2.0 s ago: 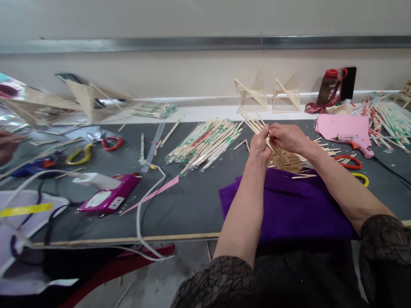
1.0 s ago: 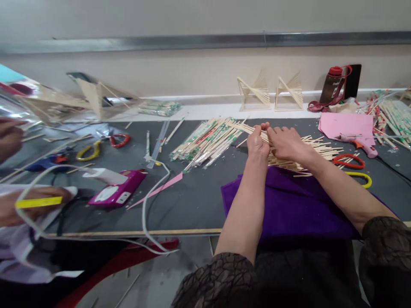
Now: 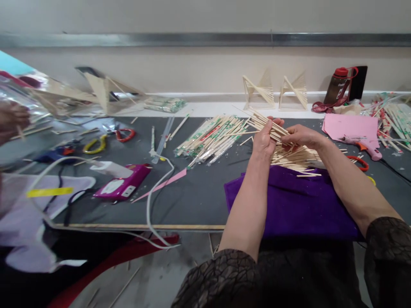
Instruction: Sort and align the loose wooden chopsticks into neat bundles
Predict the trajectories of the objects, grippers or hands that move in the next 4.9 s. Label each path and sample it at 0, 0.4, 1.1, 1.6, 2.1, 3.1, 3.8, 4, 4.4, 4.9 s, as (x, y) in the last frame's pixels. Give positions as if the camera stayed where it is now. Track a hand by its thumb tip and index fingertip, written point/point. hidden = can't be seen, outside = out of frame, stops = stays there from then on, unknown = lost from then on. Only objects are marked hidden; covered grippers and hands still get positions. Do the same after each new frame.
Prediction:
bundle of wooden chopsticks: (271, 128) (271, 132) (272, 131) (272, 130) (274, 129) (251, 120) (243, 135) (242, 142) stops
pile of loose wooden chopsticks: (297, 157) (297, 157) (297, 157) (297, 157) (297, 157) (297, 157) (297, 157) (297, 157) (306, 152) (306, 151)
scissors with red and yellow handles: (355, 168) (355, 168) (355, 168) (355, 168) (355, 168) (355, 168) (355, 168) (355, 168) (355, 168) (339, 167)
left hand: (271, 121)/(271, 118) (263, 122)/(262, 116) (256, 124)/(255, 118) (256, 124)/(255, 118) (256, 123)/(256, 116) (249, 123)/(250, 126) (241, 140)/(237, 134) (265, 138)/(263, 131) (306, 157)/(306, 136) (300, 160)/(303, 142)
right hand: (280, 143)/(283, 143) (289, 136)/(291, 138) (290, 130)/(293, 132) (288, 127)/(293, 125) (287, 125)/(293, 123) (302, 115)/(305, 110) (304, 112)/(309, 108) (307, 106)/(312, 104) (332, 145)/(330, 142) (333, 167)/(330, 157)

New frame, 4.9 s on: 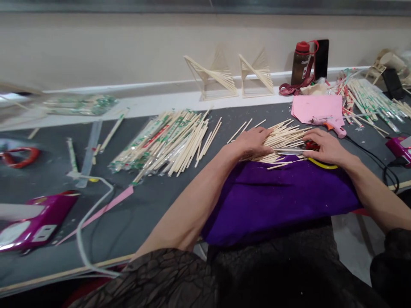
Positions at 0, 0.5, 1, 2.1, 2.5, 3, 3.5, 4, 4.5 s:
pile of loose wooden chopsticks: (275, 141) (233, 131) (220, 132) (215, 145) (218, 134) (211, 136) (200, 138) (196, 135) (200, 132)
scissors with red and yellow handles: (307, 153) (308, 155) (310, 155) (324, 139) (305, 165) (308, 175) stops
purple cloth: (277, 198) (277, 198) (277, 198) (277, 198) (270, 195) stops
left hand: (271, 151)/(272, 131) (236, 142)/(227, 133) (222, 142)/(209, 136) (281, 141)/(279, 131) (255, 133)/(252, 129) (233, 132)/(241, 125) (244, 158)/(246, 154) (211, 136)/(210, 130) (239, 116)/(243, 111)
right hand: (302, 153)/(300, 143) (310, 162)/(303, 151) (326, 162)/(313, 149) (332, 155)/(329, 137) (321, 172)/(307, 157) (318, 182)/(308, 170) stops

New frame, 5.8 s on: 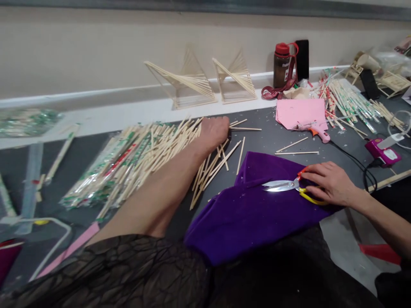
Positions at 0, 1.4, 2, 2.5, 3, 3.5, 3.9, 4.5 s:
pile of loose wooden chopsticks: (183, 150) (170, 156) (167, 154) (167, 156) (162, 159) (162, 162) (163, 159) (165, 159)
pair of wooden chopsticks: (295, 149) (280, 140) (218, 129) (212, 157) hidden hidden hidden hidden
left hand: (223, 126)/(225, 126) (220, 164)/(215, 163) (197, 160)/(200, 157) (194, 155)/(193, 155) (211, 163)/(213, 157) (208, 162)/(211, 156) (208, 162)/(210, 155) (218, 170)/(222, 164)
right hand: (307, 185)/(300, 176) (289, 149)/(290, 150) (232, 124)/(230, 124) (218, 164)/(227, 166) (235, 120)/(240, 120) (234, 119)/(236, 118) (236, 132)/(237, 132) (241, 120)/(239, 121)

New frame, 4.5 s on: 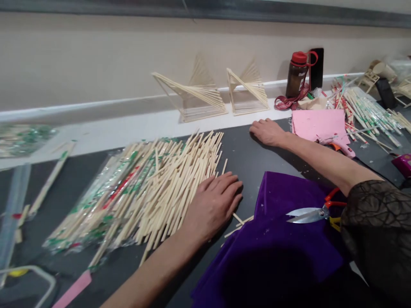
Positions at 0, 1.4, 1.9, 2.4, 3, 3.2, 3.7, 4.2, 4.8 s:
purple cloth: (276, 244) (276, 244) (276, 244) (276, 244) (276, 244) (276, 244) (276, 244) (276, 244) (288, 237)
pink paper sheet: (319, 125) (319, 125) (335, 120) (332, 124) stops
left hand: (239, 193)/(242, 184) (217, 189)/(223, 180) (218, 190)/(224, 180) (219, 189)/(223, 180) (219, 190)/(223, 180) (220, 189)/(224, 180) (221, 187)/(223, 179) (221, 188)/(225, 179) (250, 213)/(251, 199)
right hand: (258, 133)/(254, 133) (285, 123)/(283, 125) (299, 126)/(299, 129) unknown

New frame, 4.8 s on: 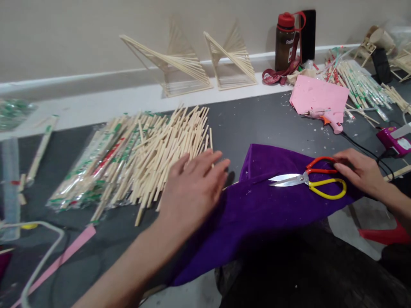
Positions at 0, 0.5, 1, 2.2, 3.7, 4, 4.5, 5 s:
purple cloth: (268, 201) (272, 199) (267, 195) (249, 222) stops
single wooden chopstick: (211, 139) (211, 139) (211, 139) (211, 139) (219, 148) (206, 139) (199, 142) hidden
left hand: (228, 177)/(230, 166) (261, 223)/(260, 194) (245, 218)/(246, 193) (268, 182)/(266, 167) (268, 182)/(265, 166) (268, 181)/(264, 166) (268, 179)/(264, 163) (270, 181)/(264, 170)
right hand: (335, 166)/(331, 160) (331, 179)/(325, 165) (320, 168)/(314, 158) (219, 181)/(221, 181) (220, 128)/(226, 133) (218, 165)/(214, 163) (217, 133)/(218, 139) (202, 157)/(199, 156)

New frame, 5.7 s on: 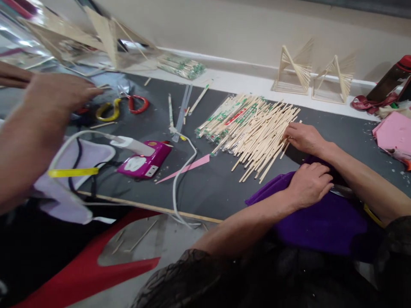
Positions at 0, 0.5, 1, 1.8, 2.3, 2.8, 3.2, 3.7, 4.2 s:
few wooden chopsticks: hidden hidden hidden hidden hidden hidden (287, 143) (320, 111) (308, 154)
left hand: (334, 185)/(330, 180) (333, 187)/(326, 184) (330, 186)/(325, 180) (327, 183)/(324, 179) (330, 182)/(326, 180) (329, 181)/(326, 179) (328, 176)/(327, 175) (311, 148)/(312, 143) (303, 138)/(303, 139)
right hand: (290, 138)/(285, 139) (275, 133)/(270, 136) (286, 141)/(280, 141) (280, 139)/(277, 140) (285, 136)/(280, 134) (287, 137)/(285, 139) (290, 132)/(285, 135) (314, 123)/(310, 130) (306, 163)/(307, 174)

